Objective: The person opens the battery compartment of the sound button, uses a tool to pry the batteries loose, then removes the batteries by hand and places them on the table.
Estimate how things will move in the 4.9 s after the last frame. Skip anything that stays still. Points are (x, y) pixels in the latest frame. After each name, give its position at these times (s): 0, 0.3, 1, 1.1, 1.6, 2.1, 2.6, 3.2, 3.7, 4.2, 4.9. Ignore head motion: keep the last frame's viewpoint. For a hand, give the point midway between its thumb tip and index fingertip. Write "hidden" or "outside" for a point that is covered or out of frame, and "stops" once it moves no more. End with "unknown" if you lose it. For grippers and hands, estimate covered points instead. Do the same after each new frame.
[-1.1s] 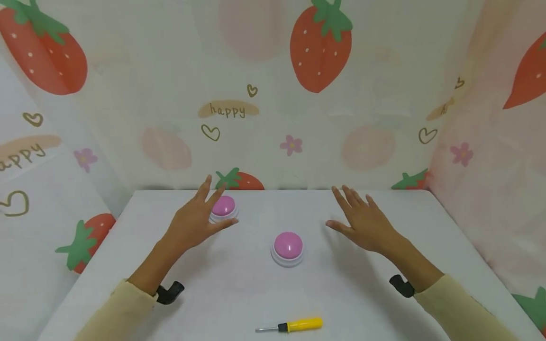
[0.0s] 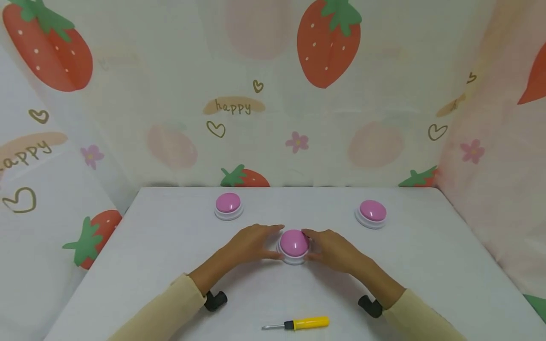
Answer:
pink and white sound button: (293, 246) (294, 246) (292, 240) (292, 237) (295, 232) (295, 234) (293, 241) (294, 231) (289, 231) (286, 237) (291, 242)
left hand: (280, 238) (284, 239) (284, 232) (284, 229) (284, 228) (282, 230) (281, 230) (280, 223) (284, 228) (281, 233) (280, 234)
right hand: (298, 241) (296, 241) (293, 233) (293, 231) (298, 227) (298, 226) (296, 235) (298, 229) (289, 238) stops

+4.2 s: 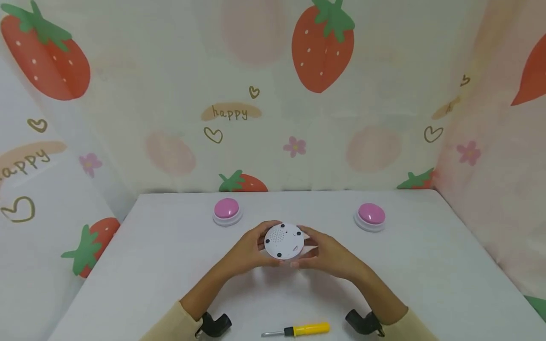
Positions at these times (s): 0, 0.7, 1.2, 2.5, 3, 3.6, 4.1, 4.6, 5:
pink and white sound button: (284, 242) (290, 246) (289, 243) (289, 255) stops
white battery cover: (293, 246) (294, 253) (291, 251) (291, 262) (290, 262) (287, 261) stops
left hand: (280, 237) (279, 238) (280, 238) (281, 249) stops
right hand: (287, 242) (290, 241) (290, 241) (290, 245) (287, 254) (286, 258) (288, 263) stops

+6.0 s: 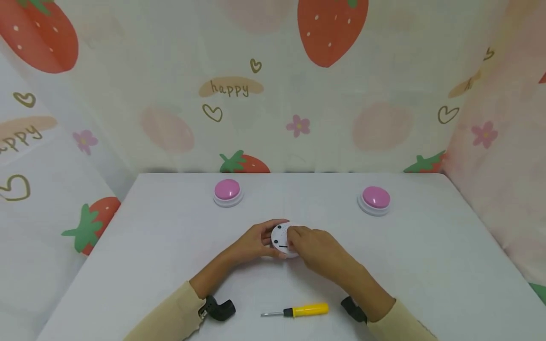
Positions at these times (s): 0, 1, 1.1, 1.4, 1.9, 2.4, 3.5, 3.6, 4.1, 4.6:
white battery cover: (284, 242) (313, 237) (318, 237) (340, 236) (375, 236) (401, 234) (404, 238) stops
right hand: (288, 240) (309, 235) (313, 235) (334, 234) (364, 233) (392, 235) (398, 236) (396, 236) (369, 235) (321, 274)

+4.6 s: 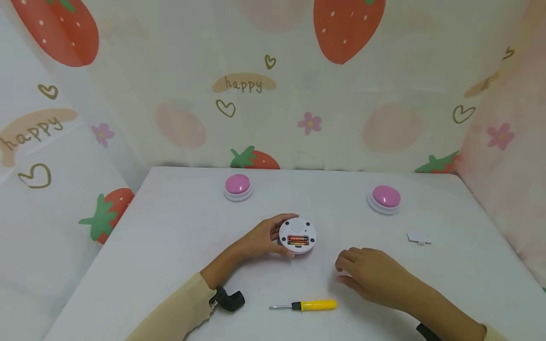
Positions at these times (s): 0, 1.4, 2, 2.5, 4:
yellow-handled screwdriver: (305, 306) (312, 279) (330, 236) (337, 227) (328, 229)
right hand: (331, 271) (307, 279) (323, 238) (331, 228) (319, 231)

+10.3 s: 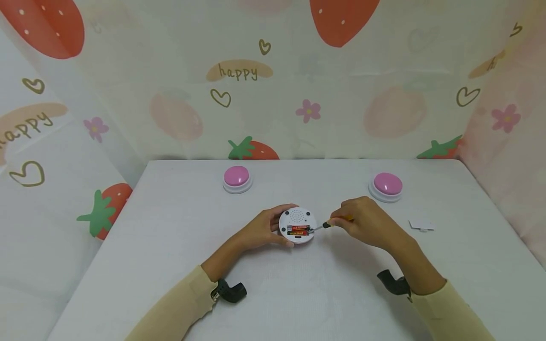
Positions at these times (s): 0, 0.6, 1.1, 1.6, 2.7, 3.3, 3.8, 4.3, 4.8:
yellow-handled screwdriver: (331, 223) (332, 222) (336, 226) (325, 244) (307, 277) (306, 280) stops
right hand: (322, 220) (325, 220) (330, 226) (320, 243) (303, 274) (301, 277) (302, 279) (299, 263) (306, 233)

